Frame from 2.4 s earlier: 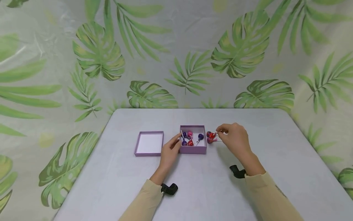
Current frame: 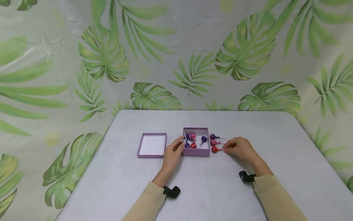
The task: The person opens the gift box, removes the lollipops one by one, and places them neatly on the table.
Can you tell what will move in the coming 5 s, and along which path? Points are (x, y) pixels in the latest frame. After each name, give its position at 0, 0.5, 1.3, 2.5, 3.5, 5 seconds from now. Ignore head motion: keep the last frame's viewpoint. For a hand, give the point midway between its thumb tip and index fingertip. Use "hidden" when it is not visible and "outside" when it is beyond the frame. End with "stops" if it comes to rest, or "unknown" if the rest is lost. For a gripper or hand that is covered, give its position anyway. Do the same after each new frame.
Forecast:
right hand: (225, 149) (226, 150) (228, 143) (204, 135) (195, 143) (202, 131)

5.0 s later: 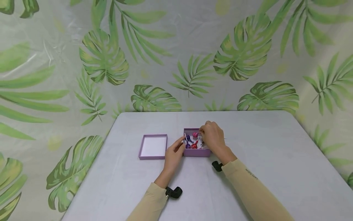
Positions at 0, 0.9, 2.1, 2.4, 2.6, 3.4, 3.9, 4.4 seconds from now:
pink lollipop: (195, 135) (195, 133) (210, 138) (213, 142) (214, 145) (216, 155) stops
right hand: (202, 131) (203, 131) (219, 136) (222, 140) (224, 143) (225, 152) (227, 153) (226, 155)

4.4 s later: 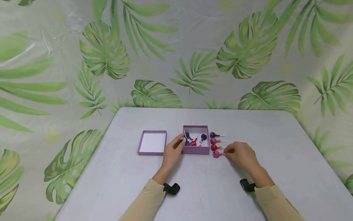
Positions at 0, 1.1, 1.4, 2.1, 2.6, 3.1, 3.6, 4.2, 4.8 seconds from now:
right hand: (226, 154) (227, 154) (228, 151) (217, 141) (208, 141) (208, 143) (205, 141) (207, 137) (211, 137)

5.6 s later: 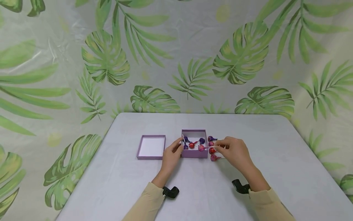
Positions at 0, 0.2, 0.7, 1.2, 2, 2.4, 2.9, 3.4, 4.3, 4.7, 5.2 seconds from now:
pink lollipop: (202, 148) (204, 150) (207, 158) (210, 164) (213, 164) stops
right hand: (216, 146) (218, 149) (222, 156) (224, 161) (227, 163) (228, 163) (228, 164) (229, 164) (229, 165) (231, 159) (212, 140)

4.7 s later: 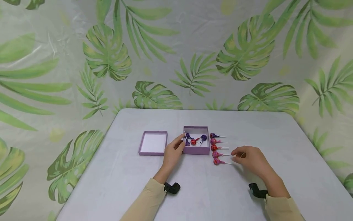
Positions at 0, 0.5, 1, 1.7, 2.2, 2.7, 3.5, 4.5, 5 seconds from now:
purple lollipop: (188, 144) (188, 144) (188, 144) (188, 144) (188, 144) (187, 143) (188, 143) (194, 139) (204, 136)
right hand: (233, 156) (214, 137) (199, 131) (191, 133) (189, 136) (188, 136) (191, 138) (199, 135) (211, 132)

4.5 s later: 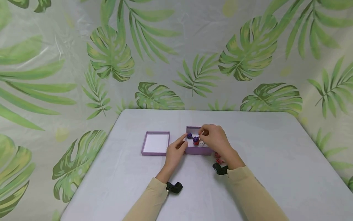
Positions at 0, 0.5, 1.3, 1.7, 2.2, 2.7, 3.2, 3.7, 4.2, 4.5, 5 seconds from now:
purple lollipop: (196, 139) (207, 136) (219, 134) (220, 136) (221, 138) stops
right hand: (202, 135) (214, 132) (225, 131) (228, 132) (229, 134) (229, 135) (229, 134) (228, 135) (229, 135) (232, 136) (235, 138)

